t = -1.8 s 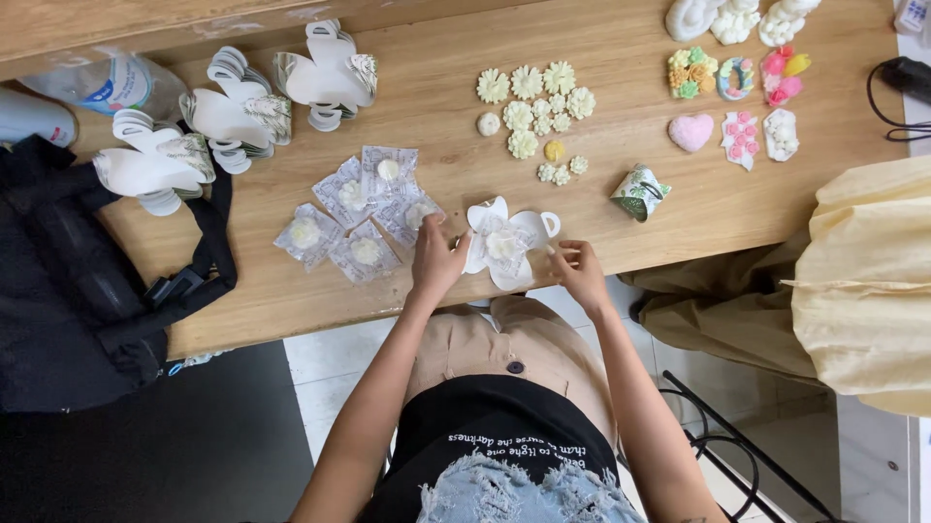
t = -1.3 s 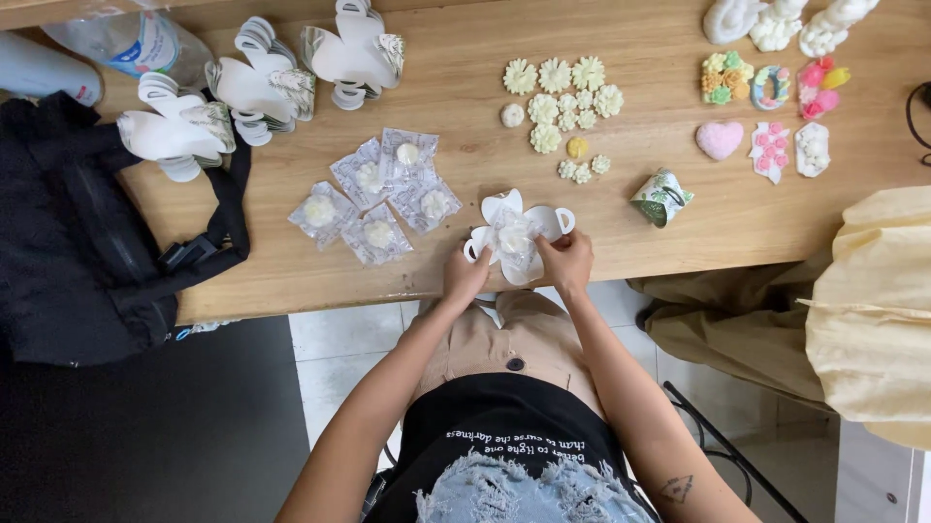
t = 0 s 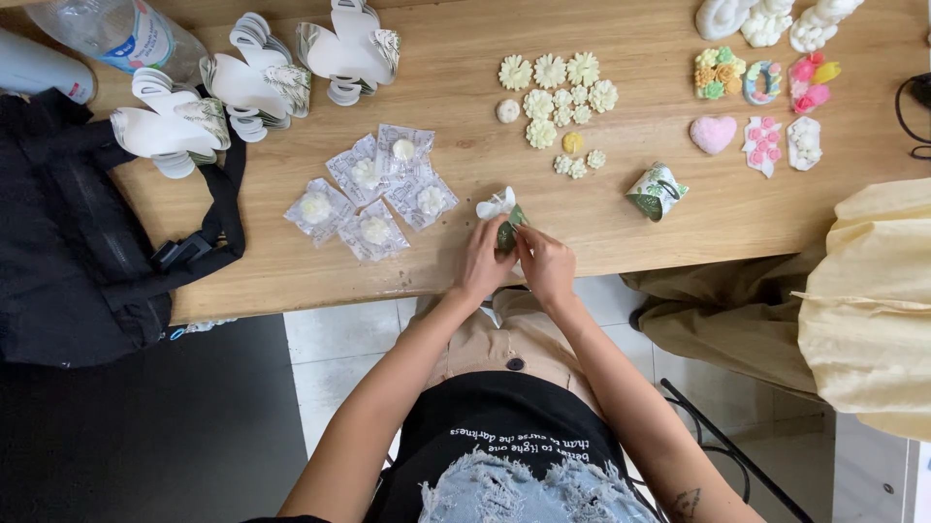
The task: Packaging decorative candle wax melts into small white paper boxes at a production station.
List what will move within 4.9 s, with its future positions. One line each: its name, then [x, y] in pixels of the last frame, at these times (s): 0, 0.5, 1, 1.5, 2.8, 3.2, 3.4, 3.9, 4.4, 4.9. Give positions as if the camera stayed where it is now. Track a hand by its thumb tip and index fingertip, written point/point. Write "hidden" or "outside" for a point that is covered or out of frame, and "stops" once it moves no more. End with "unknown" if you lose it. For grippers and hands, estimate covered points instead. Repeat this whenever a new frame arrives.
white leaf-print paper box: [505, 222] [504, 230] [513, 229] [527, 233] [519, 221] [511, 224] [511, 225] [505, 224] [513, 226] [513, 221]
left hand: [515, 249]/[506, 213] [489, 243]/[484, 198] [507, 249]/[516, 209] [518, 242]/[523, 224] [499, 261]/[479, 242] [516, 242]/[486, 218] [517, 238]/[497, 216] [489, 239]/[466, 210] [517, 255]/[497, 207] [511, 247]/[496, 205]
right hand: [520, 237]/[519, 228] [519, 240]/[513, 230] [523, 236]/[523, 225] [540, 241]/[544, 226] [518, 231]/[552, 199] [543, 214]/[544, 217] [539, 220]/[542, 216] [530, 228]/[540, 213] [527, 228]/[538, 213] [533, 222]/[535, 222]

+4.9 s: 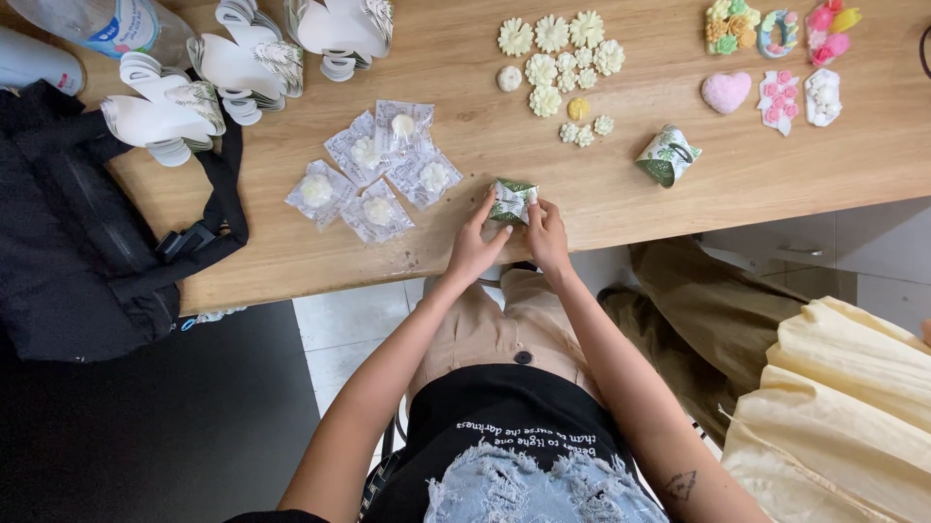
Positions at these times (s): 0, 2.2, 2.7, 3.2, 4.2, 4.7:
white leaf-print paper box: [511, 202] [597, 191] [601, 213] [580, 232] stops
white leaf-print paper box: [339, 26] [339, 26] [339, 26] [339, 26] [334, 38] [406, 107]
right hand: [531, 202]/[534, 202] [589, 213]/[621, 173] [543, 229]/[604, 194] [391, 176]/[502, 175] [335, 90]/[333, 72] [424, 169]/[404, 154]

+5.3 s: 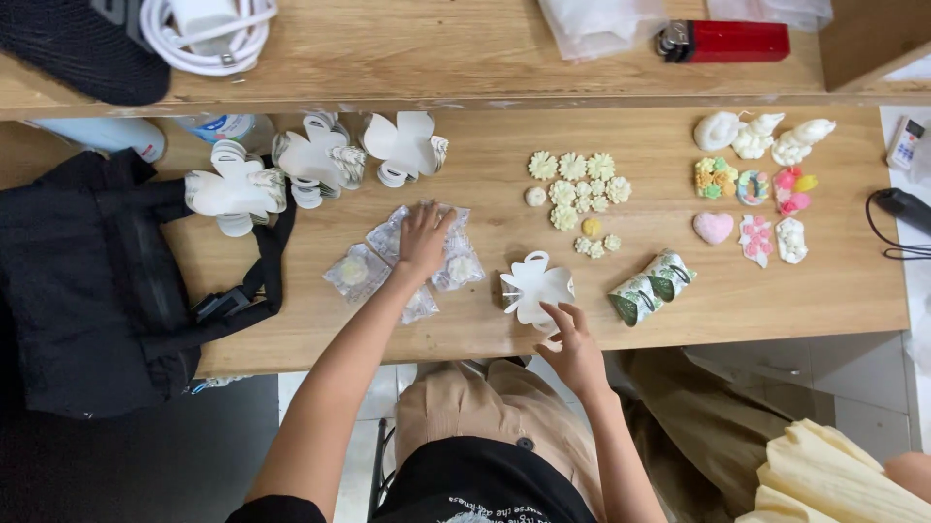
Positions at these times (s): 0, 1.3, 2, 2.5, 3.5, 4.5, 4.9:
white leaf-print paper box: [535, 289] [535, 291] [526, 289] [525, 290] [525, 287] [516, 289] [527, 275]
wrapped round wax melt: [445, 222] [534, 299] [527, 289] [525, 292] [525, 291] [515, 290] [527, 275]
left hand: [439, 248]/[453, 209] [510, 313]/[523, 278] [492, 308]/[497, 285] [491, 312]/[495, 281] [493, 311]/[495, 286] [497, 271]/[475, 250] [502, 271]/[485, 251]
right hand: [539, 347]/[544, 303] [548, 299]/[544, 280] [536, 292]/[546, 268] [558, 295]/[548, 262] [556, 283]/[544, 260] [528, 317]/[525, 324] [539, 286]/[552, 296]

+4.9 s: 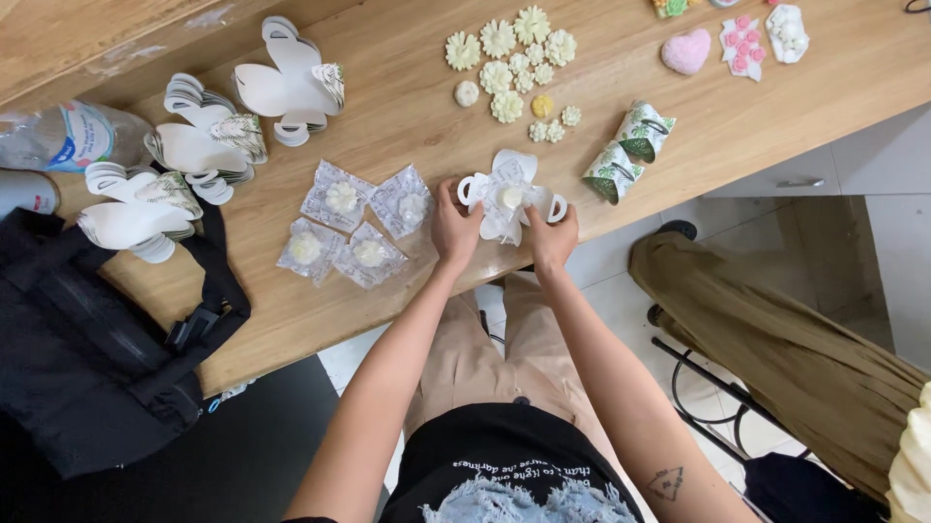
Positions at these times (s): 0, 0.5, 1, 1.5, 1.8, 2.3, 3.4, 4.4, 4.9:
white leaf-print paper box: [509, 198] [505, 191] [504, 193] [508, 197] [509, 181] [509, 192] [504, 206] [522, 199] [508, 218]
left hand: [482, 200]/[458, 181] [485, 210]/[481, 165] [479, 199]/[477, 169] [481, 196]/[480, 168] [500, 214]/[497, 168] [516, 221]/[505, 173] [509, 229]/[491, 173] [522, 210]/[513, 199] [497, 196]/[513, 190]
right hand: [528, 205]/[545, 210] [527, 200]/[541, 201] [531, 192]/[538, 167] [531, 197]/[563, 172] [525, 194]/[539, 179] [516, 212]/[518, 189] [522, 209]/[520, 200] [535, 208]/[540, 187] [543, 191]/[541, 168]

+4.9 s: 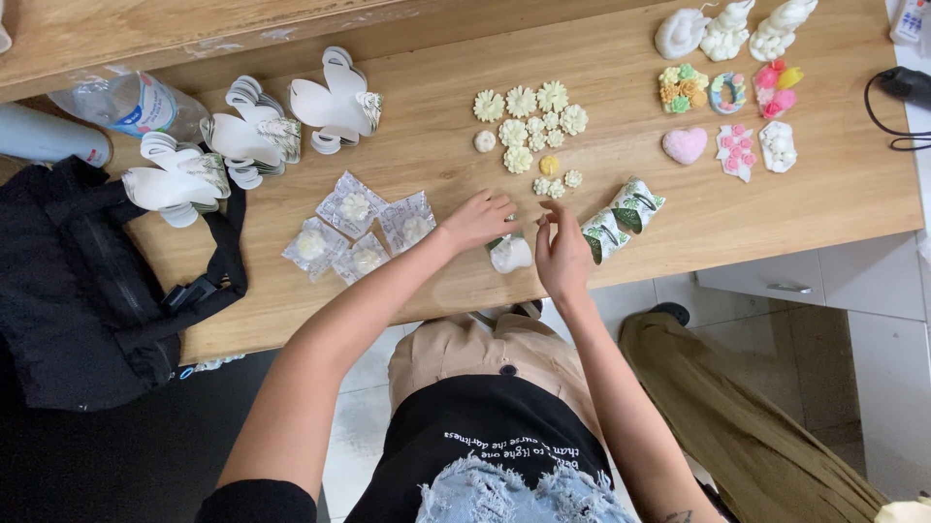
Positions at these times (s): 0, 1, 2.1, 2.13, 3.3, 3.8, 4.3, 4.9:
white leaf-print paper box: [509, 248] [488, 235] [509, 240] [509, 240] [533, 238] [571, 247] [565, 238] [555, 224]
left hand: [503, 226]/[518, 224] [486, 256]/[461, 224] [507, 270]/[490, 220] [506, 270]/[489, 220] [503, 295]/[477, 247] [505, 284]/[470, 243] [442, 291]/[400, 263] [380, 299]/[336, 269]
right hand: [544, 225]/[545, 204] [505, 247]/[518, 211] [526, 239]/[528, 215] [526, 239]/[527, 215] [533, 264]/[546, 223] [560, 265]/[587, 210] unknown

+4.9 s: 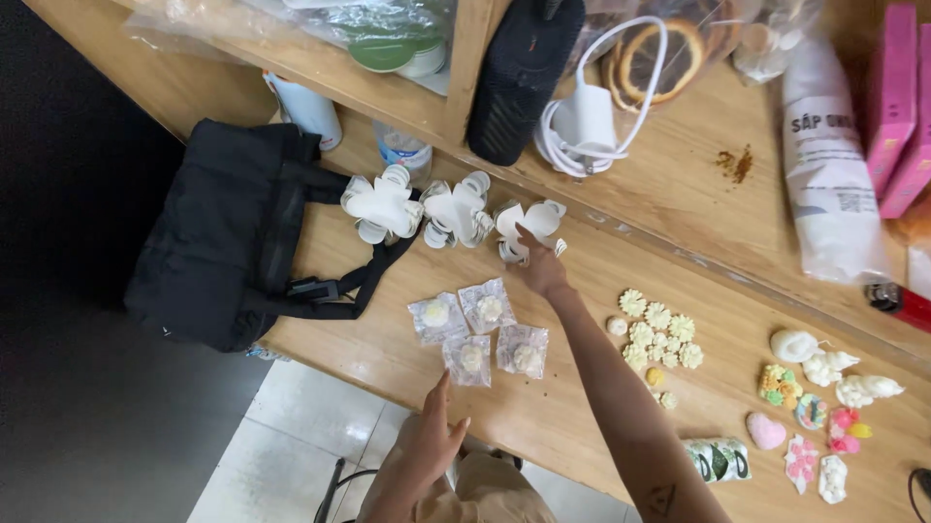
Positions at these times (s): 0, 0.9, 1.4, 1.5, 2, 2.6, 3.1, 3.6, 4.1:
white leaf-print paper box: [528, 228] [518, 230] [603, 390] [602, 406] [680, 410] [680, 410] [680, 410] [680, 410] [625, 402]
wrapped flower wax melt: [522, 353] [522, 353] [522, 353] [522, 353] [525, 354] [599, 397] [599, 411] [589, 423] [571, 404]
left hand: [467, 421]/[444, 371] [443, 397]/[428, 353] [506, 386]/[517, 335] [512, 382]/[530, 330] [518, 373]/[525, 335] [585, 397]/[585, 377] [589, 428]/[586, 402] [588, 451]/[579, 412] [542, 426]/[538, 396]
right hand: [506, 268]/[519, 223] [559, 235]/[558, 230] [584, 447]/[587, 446] [579, 456]/[581, 453] [612, 463]/[623, 433] [629, 397]/[628, 399] [623, 407]/[626, 417] [603, 427]/[601, 439] [574, 412]/[588, 410]

